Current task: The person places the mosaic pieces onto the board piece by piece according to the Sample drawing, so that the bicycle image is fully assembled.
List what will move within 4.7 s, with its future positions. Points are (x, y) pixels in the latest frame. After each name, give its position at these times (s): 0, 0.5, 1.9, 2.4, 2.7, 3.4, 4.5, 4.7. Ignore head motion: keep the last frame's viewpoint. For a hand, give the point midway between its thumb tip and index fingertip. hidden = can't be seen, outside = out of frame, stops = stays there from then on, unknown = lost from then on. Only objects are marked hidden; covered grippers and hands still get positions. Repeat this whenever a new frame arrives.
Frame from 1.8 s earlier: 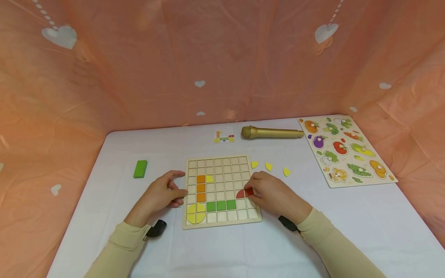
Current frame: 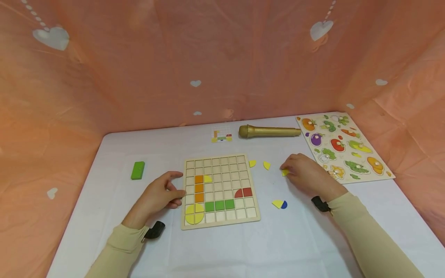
yellow quarter-circle mosaic piece: (285, 172) (275, 179) (239, 204) stops
right hand: (282, 173) (273, 181) (238, 205) (238, 204) (238, 204) (238, 204) (278, 205) (275, 206)

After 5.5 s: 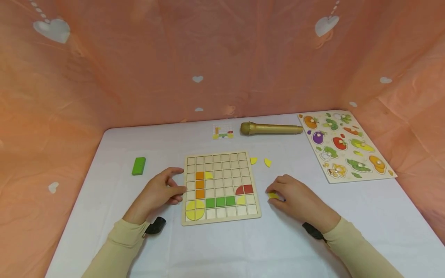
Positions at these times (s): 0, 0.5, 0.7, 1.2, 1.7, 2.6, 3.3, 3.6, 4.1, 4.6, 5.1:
yellow quarter-circle mosaic piece: (273, 195) (253, 198) stops
yellow quarter-circle mosaic piece: (268, 162) (268, 162) (268, 162) (268, 162) (268, 162) (268, 162) (268, 163) (267, 162) (268, 163) (266, 161) (261, 173)
right hand: (266, 198) (248, 199) (246, 200) (246, 199) (246, 200) (259, 182) (268, 168) (266, 166) (269, 166) (265, 164) (259, 176)

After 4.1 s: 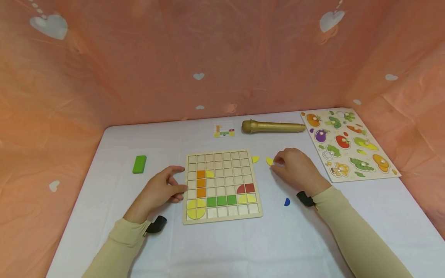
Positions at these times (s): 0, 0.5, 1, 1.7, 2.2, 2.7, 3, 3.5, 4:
yellow quarter-circle mosaic piece: (270, 161) (268, 160) (263, 172) (243, 205) stops
right hand: (271, 165) (266, 162) (261, 175) (243, 208) (242, 211) (243, 209) (246, 198) (256, 164) (251, 161)

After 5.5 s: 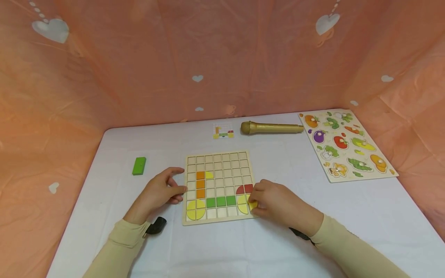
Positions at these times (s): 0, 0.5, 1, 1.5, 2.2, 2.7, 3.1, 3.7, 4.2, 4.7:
blue semicircle mosaic piece: (285, 203) (285, 203) (285, 203) (285, 203) (284, 199) (284, 199) (283, 199) (252, 197) (224, 209) (221, 209)
right hand: (251, 208) (249, 210) (251, 209) (268, 204) (280, 202) (280, 202) (280, 202) (250, 200) (224, 211) (221, 210)

